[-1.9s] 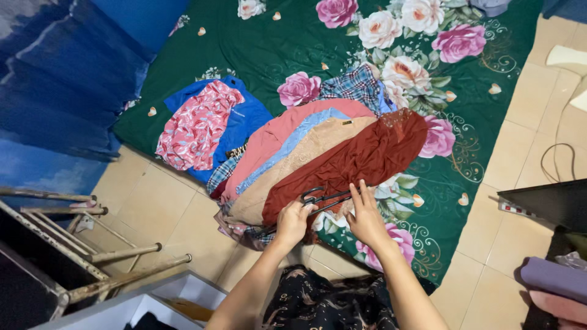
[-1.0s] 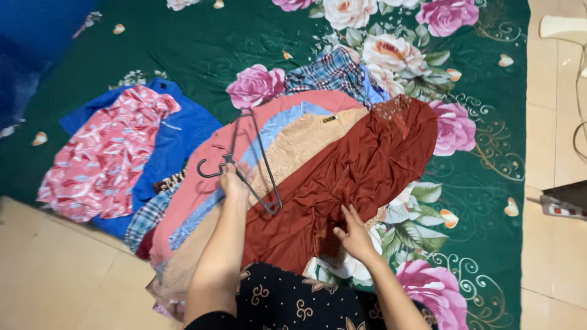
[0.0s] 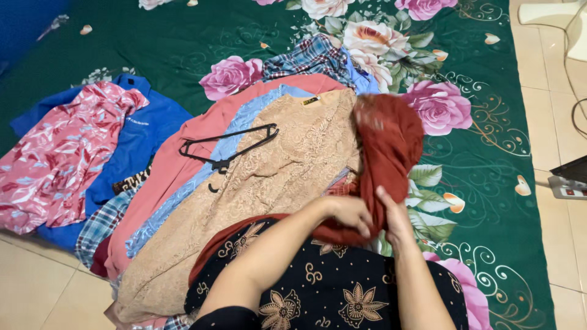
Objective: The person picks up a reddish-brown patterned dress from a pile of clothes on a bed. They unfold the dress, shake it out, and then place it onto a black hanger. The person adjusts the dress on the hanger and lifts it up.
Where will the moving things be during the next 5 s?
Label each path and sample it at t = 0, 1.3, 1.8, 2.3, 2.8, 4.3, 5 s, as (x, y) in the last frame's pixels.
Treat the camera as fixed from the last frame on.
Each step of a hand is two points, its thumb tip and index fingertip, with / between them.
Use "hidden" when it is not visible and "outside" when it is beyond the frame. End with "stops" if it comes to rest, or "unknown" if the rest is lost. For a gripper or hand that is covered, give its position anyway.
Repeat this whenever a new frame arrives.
reddish-brown patterned dress: (378, 165) (466, 251) (458, 233) (391, 200) (376, 211) (398, 219) (398, 166)
left hand: (364, 237)/(371, 231) (336, 225)/(341, 215) (349, 166)/(358, 144) (363, 195)/(366, 194) (383, 185)/(391, 179) (356, 160)/(362, 144) (379, 83)/(377, 67)
right hand: (380, 189)/(383, 182) (440, 206)/(455, 184) (359, 224)/(365, 200) (417, 207)/(430, 195) (418, 202)/(420, 198) (371, 229)/(383, 206) (375, 202)/(397, 197)

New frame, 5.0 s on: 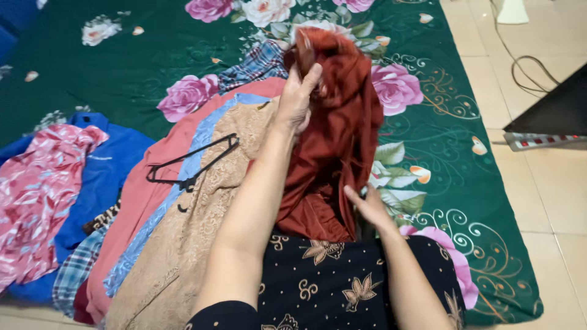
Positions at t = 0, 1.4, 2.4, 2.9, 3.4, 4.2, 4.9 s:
reddish-brown patterned dress: (328, 138) (330, 151) (334, 151) (340, 156) (331, 157) (331, 156) (328, 152)
left hand: (319, 74)/(315, 61) (318, 170)/(317, 165) (359, 199)/(353, 162) (313, 161)/(318, 153) (372, 203)/(362, 180) (335, 161)/(334, 170) (351, 169)/(351, 169)
right hand: (346, 189)/(368, 180) (367, 204)/(373, 200) (415, 161)/(405, 153) (432, 164)/(431, 171) (417, 167)/(417, 148) (391, 172)/(388, 163) (377, 185)/(374, 162)

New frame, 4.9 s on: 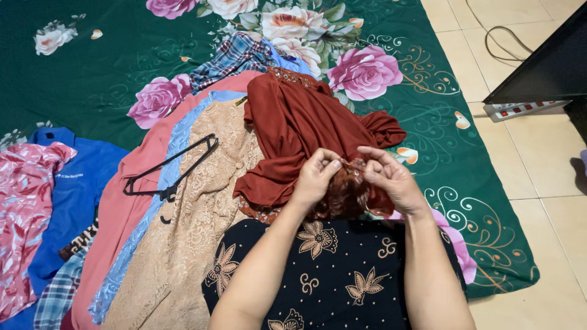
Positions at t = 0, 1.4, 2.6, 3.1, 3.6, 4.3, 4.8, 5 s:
reddish-brown patterned dress: (314, 147) (318, 151) (363, 165) (331, 146) (368, 164) (336, 166) (324, 175) (324, 169)
left hand: (339, 161)/(339, 161) (278, 105)/(274, 93) (307, 129)/(321, 110) (284, 74)/(287, 55) (307, 118)/(323, 103) (312, 76)/(307, 72) (343, 26)/(358, 36) (329, 24)/(328, 62)
right hand: (368, 175)/(362, 151) (372, 128)/(354, 119) (442, 89)/(430, 71) (414, 130)/(393, 116) (442, 103)/(421, 94) (416, 106)/(408, 108) (354, 134)/(368, 114) (362, 145)/(354, 124)

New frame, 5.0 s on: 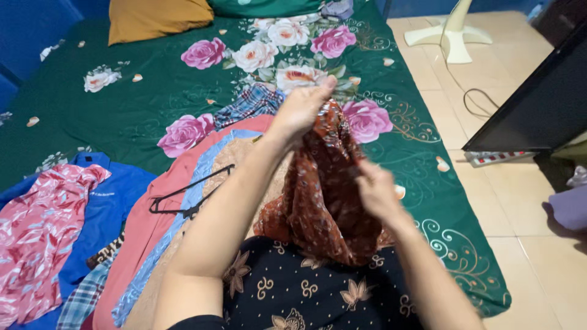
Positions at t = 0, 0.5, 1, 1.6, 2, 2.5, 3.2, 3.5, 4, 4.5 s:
reddish-brown patterned dress: (326, 192) (352, 194) (321, 192) (363, 200) (340, 188) (363, 196) (345, 205) (355, 205) (361, 201) (361, 209)
left hand: (334, 77)/(332, 105) (317, 122)/(326, 127) (325, 106)/(329, 119) (351, 148)/(354, 135) (313, 122)/(313, 126) (325, 141)/(322, 140) (361, 157)/(371, 161) (370, 167)/(377, 153) (364, 175)/(361, 155) (361, 162)/(358, 158)
right hand: (359, 174)/(352, 156) (409, 136)/(396, 135) (343, 186)/(341, 171) (387, 118)/(380, 121) (400, 165)/(392, 161) (417, 141)/(397, 133) (380, 172)/(384, 176) (399, 160)/(379, 166) (422, 149)/(401, 139) (402, 175)/(385, 169)

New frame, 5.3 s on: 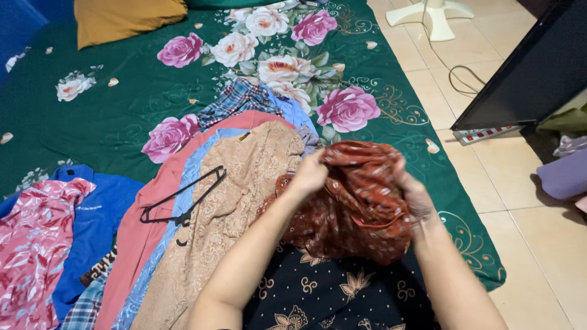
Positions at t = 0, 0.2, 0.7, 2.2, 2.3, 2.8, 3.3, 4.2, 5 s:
reddish-brown patterned dress: (353, 204) (346, 206) (344, 194) (331, 195) (330, 196) (341, 194) (328, 202) (336, 200) (333, 197)
left hand: (325, 167)/(336, 150) (336, 168)/(348, 148) (321, 150)/(327, 142) (313, 145)/(322, 138) (314, 148)/(321, 140) (329, 165)/(335, 147) (304, 155)/(313, 143) (308, 170)/(316, 151) (315, 166)/(323, 155)
right hand: (384, 173)/(364, 163) (360, 192)/(352, 176) (372, 175)/(356, 157) (339, 180)/(334, 151) (337, 181)/(329, 159) (389, 160)/(349, 144) (338, 173)/(337, 157) (371, 162)/(347, 154) (353, 155)/(340, 148)

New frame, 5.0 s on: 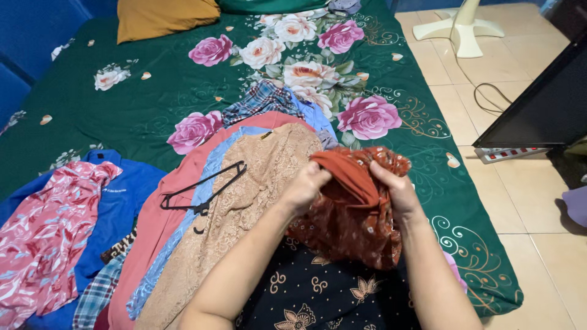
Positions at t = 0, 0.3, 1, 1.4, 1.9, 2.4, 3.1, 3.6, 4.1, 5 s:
reddish-brown patterned dress: (350, 206) (350, 211) (349, 197) (339, 209) (342, 209) (339, 192) (336, 191) (332, 202) (325, 199) (322, 205)
left hand: (334, 174)/(342, 164) (344, 192)/(346, 173) (287, 146)/(284, 145) (341, 169)/(335, 151) (326, 176)/(327, 160) (270, 131)/(262, 111) (265, 126)/(261, 120) (325, 148)/(330, 154) (311, 142)/(320, 137) (335, 160)/(342, 157)
right hand: (373, 166)/(360, 159) (356, 183)/(353, 162) (403, 153)/(400, 143) (338, 177)/(337, 162) (361, 165)/(360, 157) (421, 134)/(385, 139) (401, 160)/(398, 156) (358, 162)/(363, 159) (351, 175)/(348, 171) (349, 183)/(347, 170)

